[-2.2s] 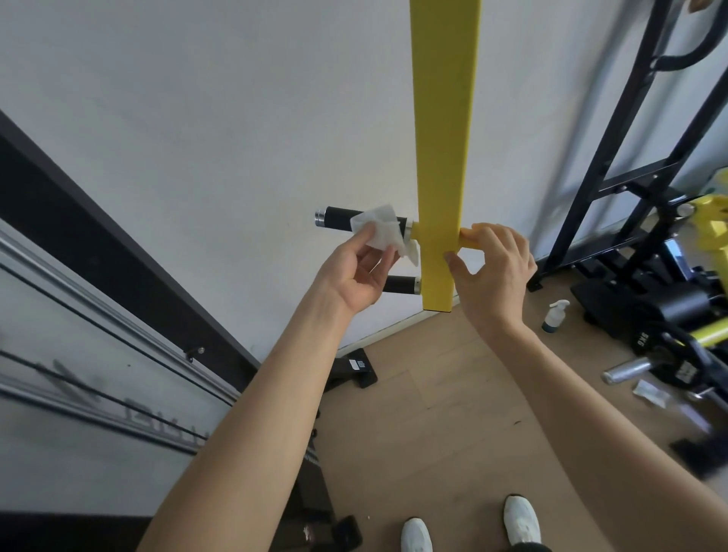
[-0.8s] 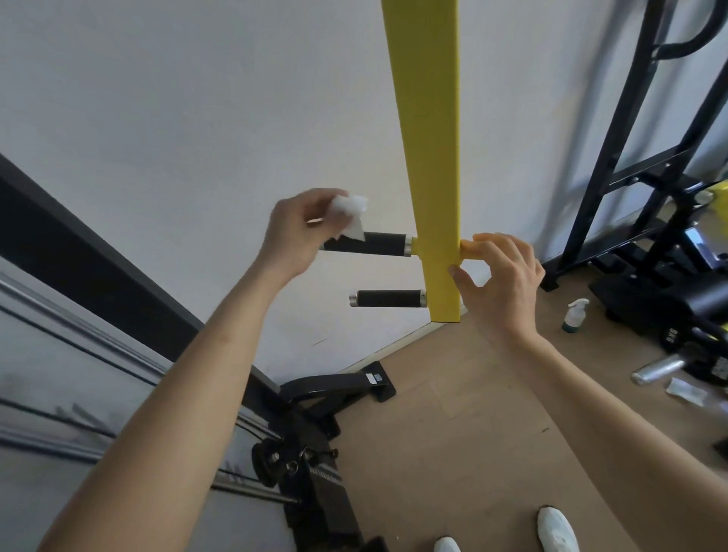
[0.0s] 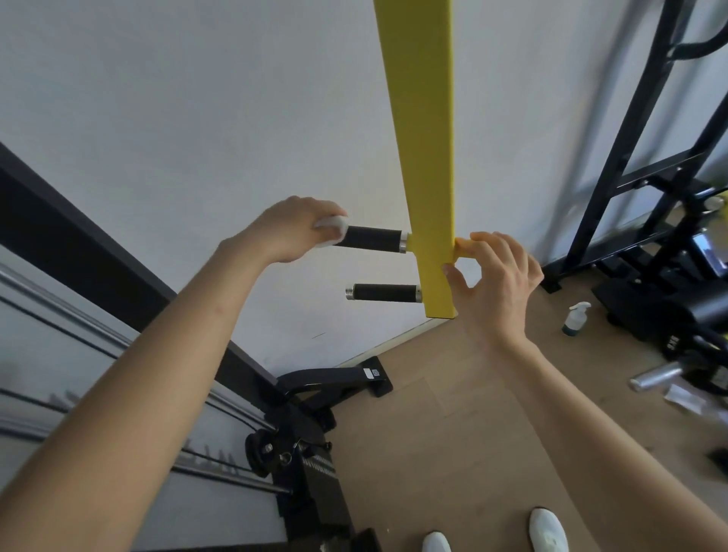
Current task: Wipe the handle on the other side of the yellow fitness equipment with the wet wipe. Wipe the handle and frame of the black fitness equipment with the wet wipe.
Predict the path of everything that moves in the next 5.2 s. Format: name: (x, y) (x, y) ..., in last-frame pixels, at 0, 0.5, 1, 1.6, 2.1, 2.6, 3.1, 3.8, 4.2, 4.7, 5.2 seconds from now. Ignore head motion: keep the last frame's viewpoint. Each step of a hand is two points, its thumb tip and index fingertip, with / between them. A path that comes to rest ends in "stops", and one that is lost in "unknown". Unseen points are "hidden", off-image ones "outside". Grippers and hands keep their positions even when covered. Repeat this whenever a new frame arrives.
white wet wipe: (333, 229) (405, 312) (660, 341) outside (721, 174) outside (709, 63) outside outside outside outside
left hand: (331, 227)/(335, 236) (381, 302)/(393, 297) (636, 323)/(655, 325) (708, 259)/(718, 265) outside/(697, 177) (701, 106)/(701, 104) (708, 60)/(703, 65) (697, 16)/(709, 11) (711, 4)/(716, 9) outside outside
right hand: (449, 266)/(458, 249) (475, 288)/(462, 247) (662, 361)/(656, 336) outside outside outside outside/(720, 52) outside outside outside outside

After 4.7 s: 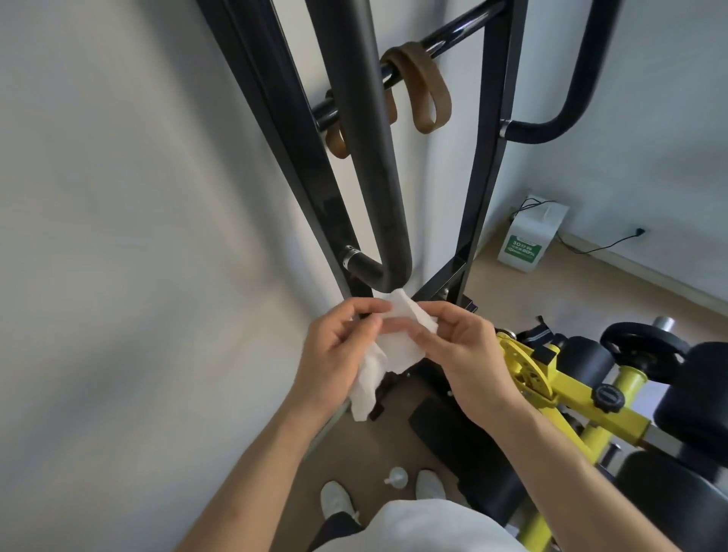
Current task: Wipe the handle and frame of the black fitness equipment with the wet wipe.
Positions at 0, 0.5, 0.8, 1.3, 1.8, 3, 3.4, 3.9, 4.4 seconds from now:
white wet wipe: (392, 341) (361, 247) (389, 245) (399, 247) (389, 227) (371, 192) (368, 172) (367, 237) (370, 233)
left hand: (376, 315)/(392, 311) (356, 253)/(337, 222) (375, 241)/(367, 240) (361, 262)/(379, 239) (334, 115)/(336, 79) (349, 185)/(343, 171) (366, 149)/(370, 153) (380, 243)/(362, 224) (379, 231)/(370, 235)
right hand: (410, 325)/(407, 310) (411, 262)/(407, 243) (409, 265)/(413, 239) (371, 268)/(402, 224) (386, 238)/(407, 201) (428, 245)/(403, 238) (432, 209)/(402, 218) (439, 258)/(443, 239) (420, 277)/(416, 273)

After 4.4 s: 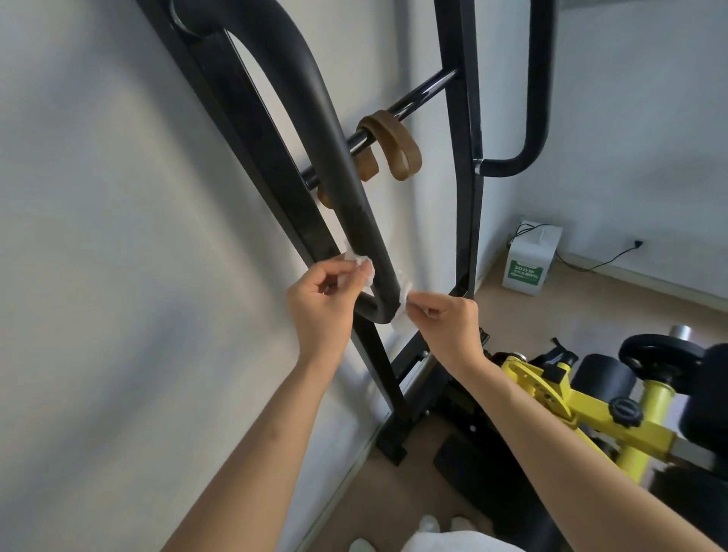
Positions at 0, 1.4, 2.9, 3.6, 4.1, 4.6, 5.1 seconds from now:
white wet wipe: (359, 269) (388, 253) (261, 9) outside outside outside outside
left hand: (365, 266)/(358, 270) (388, 245)/(383, 252) (213, 30)/outside outside outside outside outside
right hand: (411, 304)/(407, 301) (374, 275)/(378, 230) (275, 27)/outside outside outside outside outside/(178, 15)

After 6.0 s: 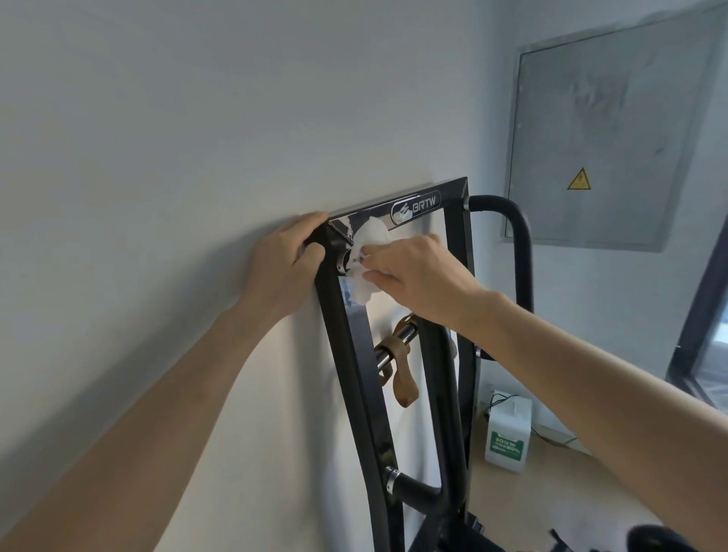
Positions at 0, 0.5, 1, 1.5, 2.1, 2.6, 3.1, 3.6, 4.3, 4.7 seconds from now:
white wet wipe: (366, 253) (433, 317) (445, 391) (453, 441) (455, 505) (459, 490) outside (411, 489) (405, 309) (394, 301)
left hand: (312, 245)/(326, 216) (329, 263)/(319, 215) (341, 291)/(320, 230) (460, 388)/(413, 312) (450, 382)/(422, 341) (449, 384)/(424, 351) outside/(451, 527) (413, 485)/(407, 464) (409, 314)/(404, 304) (400, 297)/(393, 297)
right hand: (369, 269)/(366, 269) (431, 333)/(440, 318) (443, 400)/(455, 425) (451, 451)/(453, 457) (457, 507)/(462, 526) (457, 501)/(475, 539) outside/(457, 545) (448, 499)/(456, 476) (435, 377)/(439, 342) (429, 351)/(436, 299)

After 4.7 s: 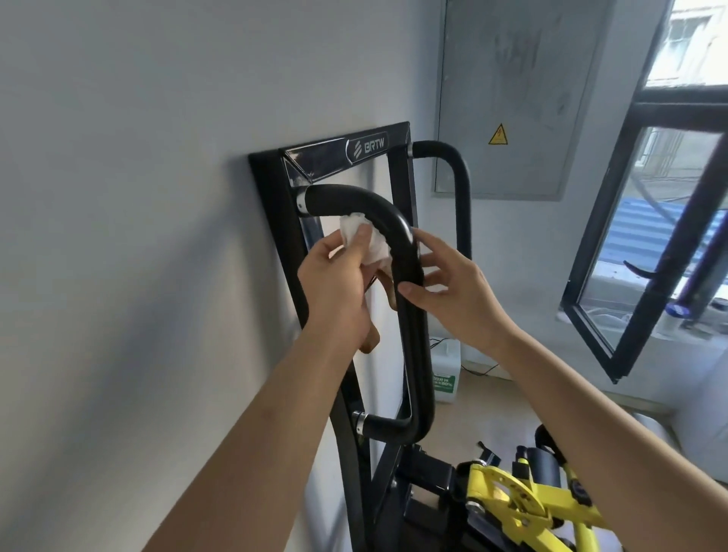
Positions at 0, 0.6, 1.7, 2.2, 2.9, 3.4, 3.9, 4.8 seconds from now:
white wet wipe: (364, 239) (373, 246) (407, 404) (402, 380) (363, 420) (409, 442) (380, 420) (384, 447)
left hand: (371, 234)/(362, 236) (377, 241)/(370, 240) (419, 404)/(419, 394) (404, 387)/(405, 383) (362, 429)/(355, 419) (413, 436)/(413, 421) (382, 440)/(382, 425) (381, 437)/(381, 442)
right hand: (402, 287)/(405, 235) (409, 323)/(415, 285) (419, 344)/(422, 318) (420, 361)/(420, 333) (421, 403)/(421, 375) stops

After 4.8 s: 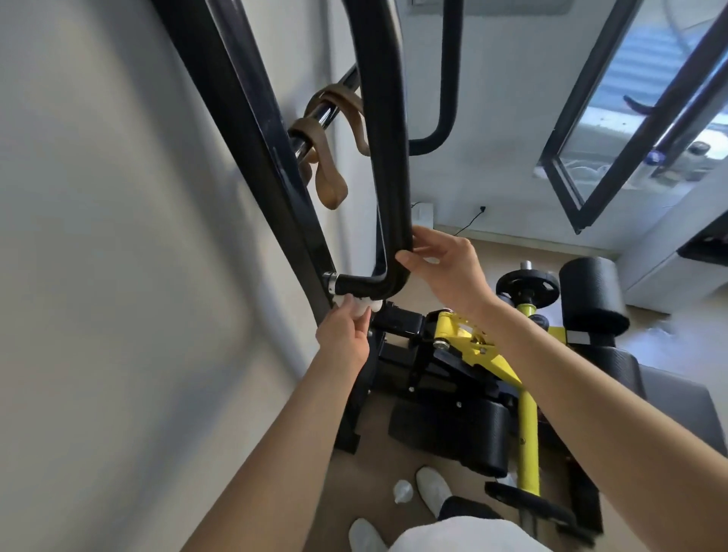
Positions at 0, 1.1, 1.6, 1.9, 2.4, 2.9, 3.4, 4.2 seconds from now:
white wet wipe: (358, 304) (427, 273) (410, 264) (370, 259) (385, 270) (455, 234) (453, 148) (402, 130)
left hand: (355, 295)/(355, 299) (395, 279)/(385, 263) (407, 264)/(393, 257) (406, 264)/(389, 266) (405, 264)/(394, 263) (478, 234)/(451, 221) (456, 153)/(445, 141) (401, 135)/(394, 130)
right hand: (400, 256)/(399, 228) (429, 275)/(422, 265) (416, 260)/(403, 264) (373, 256)/(366, 256) (384, 266)/(376, 272) (449, 231)/(440, 233) (468, 146)/(460, 143) (445, 68)/(444, 51)

